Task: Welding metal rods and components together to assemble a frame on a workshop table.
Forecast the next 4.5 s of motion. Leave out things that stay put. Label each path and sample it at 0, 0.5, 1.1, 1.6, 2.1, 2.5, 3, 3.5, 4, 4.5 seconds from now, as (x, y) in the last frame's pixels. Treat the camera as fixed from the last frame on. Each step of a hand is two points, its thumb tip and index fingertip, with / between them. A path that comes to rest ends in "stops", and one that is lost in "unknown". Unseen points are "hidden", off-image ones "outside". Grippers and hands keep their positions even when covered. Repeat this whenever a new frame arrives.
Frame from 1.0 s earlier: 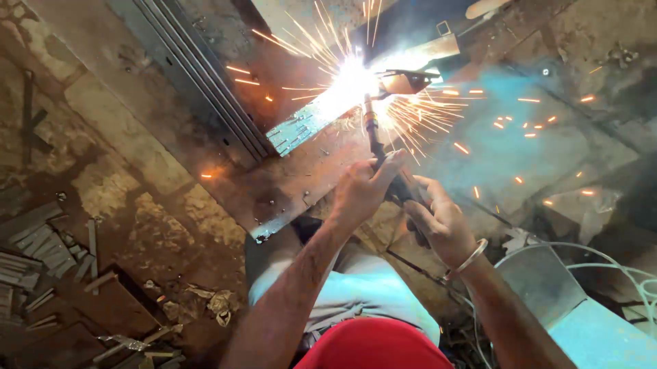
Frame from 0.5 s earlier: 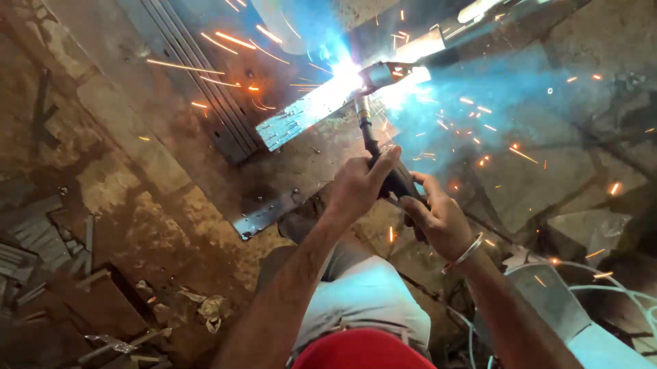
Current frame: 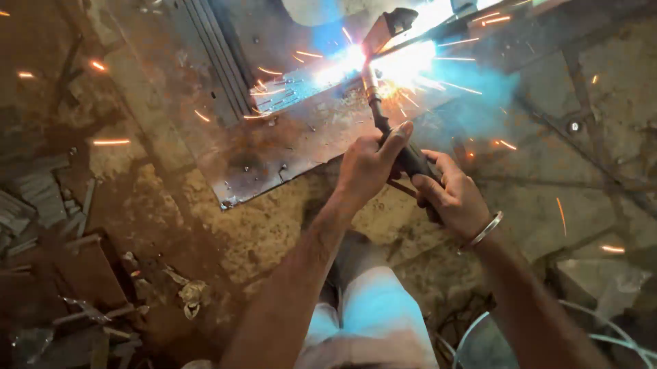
black MIG welding torch: (396, 144) (403, 134) (410, 127) (415, 125) (416, 123) (418, 122) (419, 124) (458, 121) (441, 119) (434, 104)
left hand: (408, 129)/(402, 163) (417, 120)/(412, 153) (429, 115)/(432, 141) (432, 111)/(435, 143) (436, 110)/(436, 140) (437, 109)/(438, 139) (437, 110)/(438, 138) (482, 131)/(469, 154) (470, 123)/(461, 148) (457, 106)/(452, 136)
right hand: (416, 177)/(415, 157) (435, 168)/(431, 145) (448, 159)/(442, 136) (454, 157)/(447, 132) (457, 155)/(451, 130) (460, 152)/(451, 130) (460, 154)/(451, 129) (498, 165)/(476, 137) (472, 150)/(464, 138) (462, 128)/(466, 134)

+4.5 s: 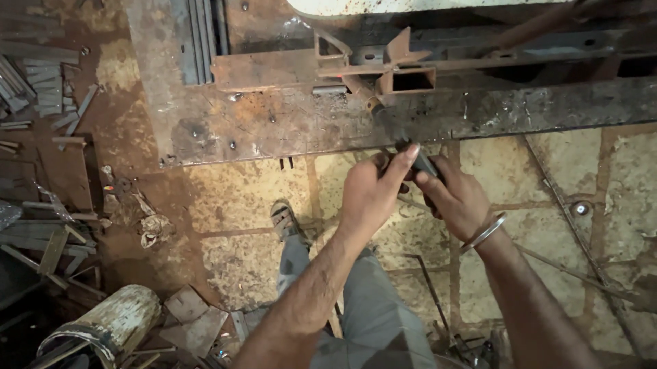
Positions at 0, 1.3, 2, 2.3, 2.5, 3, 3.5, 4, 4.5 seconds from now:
black MIG welding torch: (400, 139) (409, 137) (412, 142) (405, 163) (404, 153) (402, 135) (404, 138) (401, 137) (403, 142)
left hand: (412, 152)/(406, 179) (418, 146)/(416, 166) (419, 155)/(417, 171) (417, 183)/(404, 207) (414, 173)/(403, 199) (408, 149)/(403, 175) (408, 149)/(406, 162) (406, 153)/(405, 174) (408, 161)/(401, 190)
right hand: (420, 175)/(428, 181) (429, 172)/(426, 177) (428, 178)/(428, 170) (424, 205)/(420, 202) (421, 193)/(421, 196) (421, 171)/(424, 177) (422, 174)/(416, 177) (420, 175)/(417, 177) (419, 182)/(421, 187)

